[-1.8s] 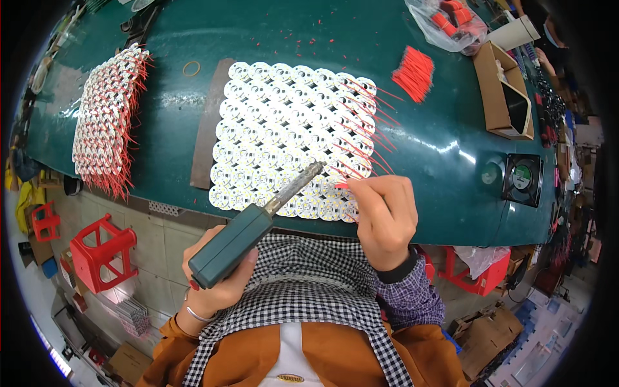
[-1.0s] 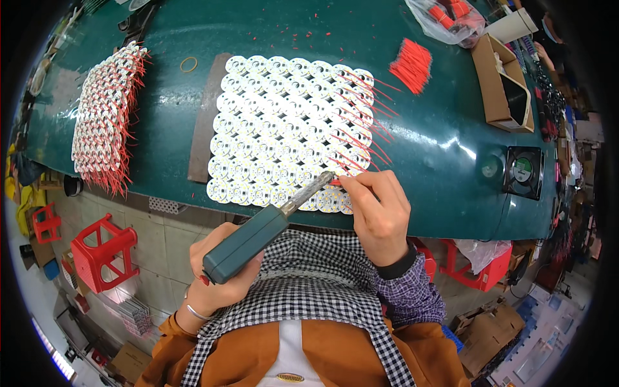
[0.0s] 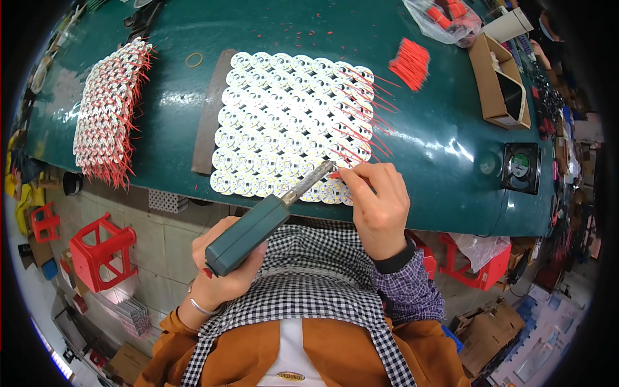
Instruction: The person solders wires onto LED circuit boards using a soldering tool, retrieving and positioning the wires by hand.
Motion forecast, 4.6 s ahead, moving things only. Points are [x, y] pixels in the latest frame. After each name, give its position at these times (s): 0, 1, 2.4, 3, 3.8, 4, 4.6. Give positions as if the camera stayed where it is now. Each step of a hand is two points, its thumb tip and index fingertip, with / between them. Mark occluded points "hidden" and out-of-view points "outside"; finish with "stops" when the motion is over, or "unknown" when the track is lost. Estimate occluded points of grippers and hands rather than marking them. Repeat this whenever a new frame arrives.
dark green soldering gun: [262, 223] [250, 230] [248, 237] [262, 242] [251, 245] [249, 246] [257, 247]
small bunch of red wires: [337, 174] [335, 179] [339, 192] [339, 192] [338, 193] [337, 195] [334, 197]
left hand: [261, 246]/[257, 230] [252, 252]/[247, 237] [250, 260]/[246, 245] [260, 262]/[258, 246] [254, 267]/[250, 252] stops
right hand: [350, 187]/[348, 171] [347, 187]/[346, 175] [353, 203]/[350, 192] [353, 204]/[351, 194] [354, 204]/[351, 192] [349, 209]/[345, 195] [346, 209]/[343, 198]

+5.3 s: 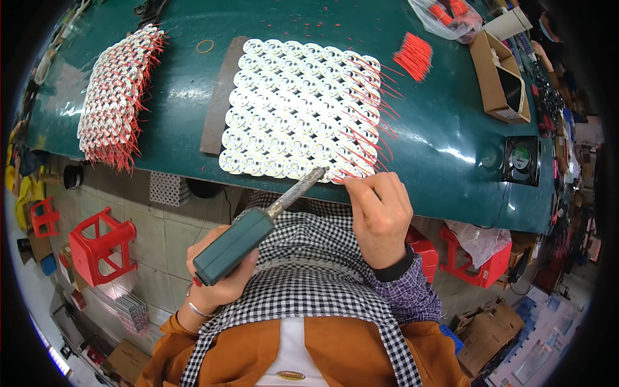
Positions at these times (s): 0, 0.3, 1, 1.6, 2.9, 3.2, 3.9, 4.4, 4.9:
dark green soldering gun: [249, 234] [265, 229] [237, 233] [244, 234] [244, 234] [239, 236] [252, 229] [243, 231] [241, 226]
small bunch of red wires: [342, 180] [341, 179] [336, 180] [318, 176] [318, 176] [321, 177] [328, 173] [329, 172] [348, 170]
left hand: [251, 256]/[247, 240] [262, 251]/[260, 237] [243, 256]/[239, 239] [246, 254]/[241, 239] [245, 255]/[240, 241] [244, 258]/[238, 241] [254, 249]/[249, 234] [248, 255]/[243, 237] [246, 251]/[242, 234]
right hand: [354, 192]/[352, 180] [354, 191]/[352, 179] [348, 193]/[345, 180] [334, 190]/[328, 180] [331, 190]/[327, 178] [332, 189]/[329, 177] [338, 185]/[337, 174] [341, 185]/[341, 174] [360, 177]/[362, 173]

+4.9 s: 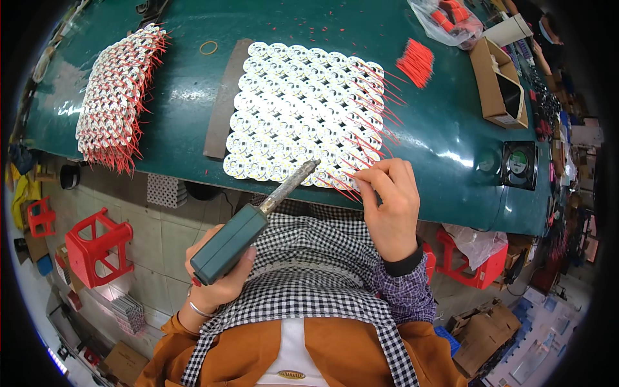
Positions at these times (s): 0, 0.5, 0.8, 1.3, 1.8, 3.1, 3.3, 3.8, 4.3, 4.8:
dark green soldering gun: [244, 230] [237, 223] [245, 220] [252, 218] [246, 219] [188, 178] [137, 163] [144, 153] [175, 171] [199, 174]
small bunch of red wires: [350, 175] [342, 168] [328, 164] [327, 162] hidden hidden hidden hidden hidden hidden
left hand: [248, 255]/[244, 238] [246, 249]/[239, 231] [248, 244]/[242, 227] [253, 239]/[248, 227] [248, 243]/[243, 232] [214, 206]/[200, 176] [161, 178]/[140, 152] [184, 171]/[183, 168] [208, 193]/[202, 178] [219, 201]/[206, 180]
right hand: [362, 182]/[365, 178] [349, 174]/[352, 170] [334, 171]/[340, 168] [334, 169]/[340, 167] unknown

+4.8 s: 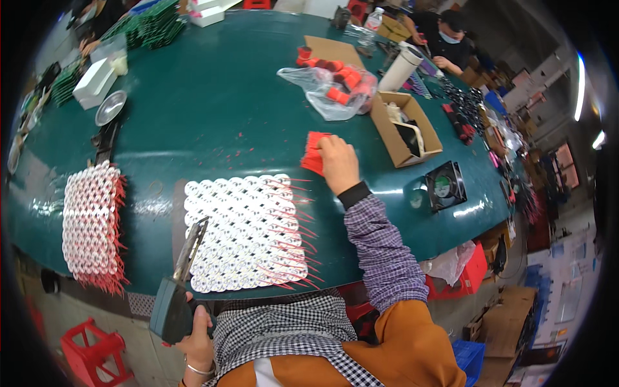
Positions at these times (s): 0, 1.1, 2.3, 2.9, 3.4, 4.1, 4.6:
dark green soldering gun: [175, 292] [207, 306] [223, 317] [214, 311] [220, 306] [214, 310] [219, 306]
small bunch of red wires: [317, 148] [266, 254] [267, 261] [260, 250] [260, 251] [263, 248] [259, 252]
left hand: [196, 310]/[182, 296] [221, 330]/[208, 311] [229, 330]/[222, 319] [222, 328]/[214, 314] [224, 320]/[217, 310] [222, 327]/[214, 313] [223, 321]/[215, 309]
right hand: [323, 152]/[320, 149] [282, 259]/[270, 251] [282, 271]/[273, 258] [278, 258]/[266, 247] [274, 259]/[266, 247] [278, 255]/[269, 243] [273, 261]/[264, 249]

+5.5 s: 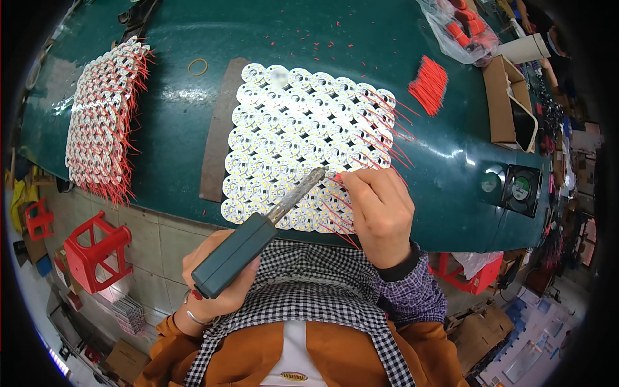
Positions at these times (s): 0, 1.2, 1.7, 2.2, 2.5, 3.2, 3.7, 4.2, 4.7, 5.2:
dark green soldering gun: [250, 241] [248, 237] [260, 236] [250, 238] [242, 234] [252, 223] [251, 222] [255, 223] [246, 222] [261, 212]
small bunch of red wires: [338, 177] [338, 178] [338, 177] [339, 178] [348, 178] [332, 159] [333, 163] [332, 162] [338, 162] [341, 159]
left hand: [253, 261]/[249, 241] [253, 261]/[248, 240] [260, 254]/[256, 241] [255, 260]/[250, 245] [249, 256]/[242, 237] [254, 246]/[249, 226] [255, 245]/[249, 226] [256, 242]/[252, 229] [251, 245]/[245, 226] [261, 235]/[257, 219]
right hand: [353, 194]/[349, 175] [354, 193]/[352, 177] [353, 195]/[351, 176] [353, 195]/[351, 176] [361, 196]/[358, 177] [350, 176]/[345, 160] [351, 180]/[346, 162] [352, 179]/[346, 161] [353, 178]/[352, 160] [357, 175]/[353, 157]

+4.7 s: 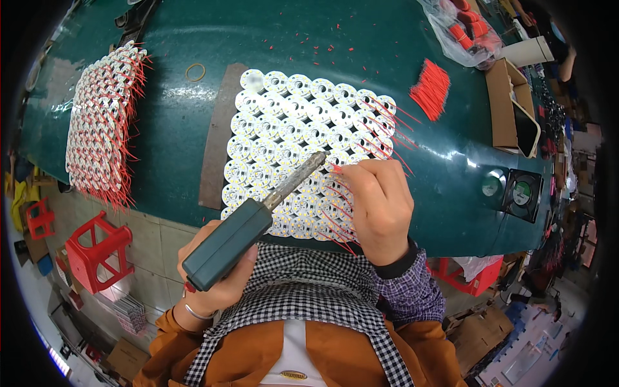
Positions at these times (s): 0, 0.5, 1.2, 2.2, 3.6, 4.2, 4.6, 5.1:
dark green soldering gun: [246, 228] [260, 220] [251, 224] [261, 200] [261, 201] [253, 199] [268, 192] [272, 193]
small bunch of red wires: [338, 169] [340, 166] [342, 166] [336, 148] [334, 148] [342, 144] stops
left hand: [250, 252]/[245, 233] [260, 242]/[256, 227] [254, 249]/[249, 231] [261, 228]/[255, 214] [261, 228]/[256, 213] [257, 229]/[250, 208] [269, 221]/[263, 206] [270, 222]/[264, 208]
right hand: [352, 185]/[351, 168] [356, 182]/[353, 165] [357, 183]/[355, 166] [354, 165]/[349, 149] [349, 166]/[346, 148] [357, 161]/[355, 144] [358, 158]/[355, 140] [361, 158]/[356, 140]

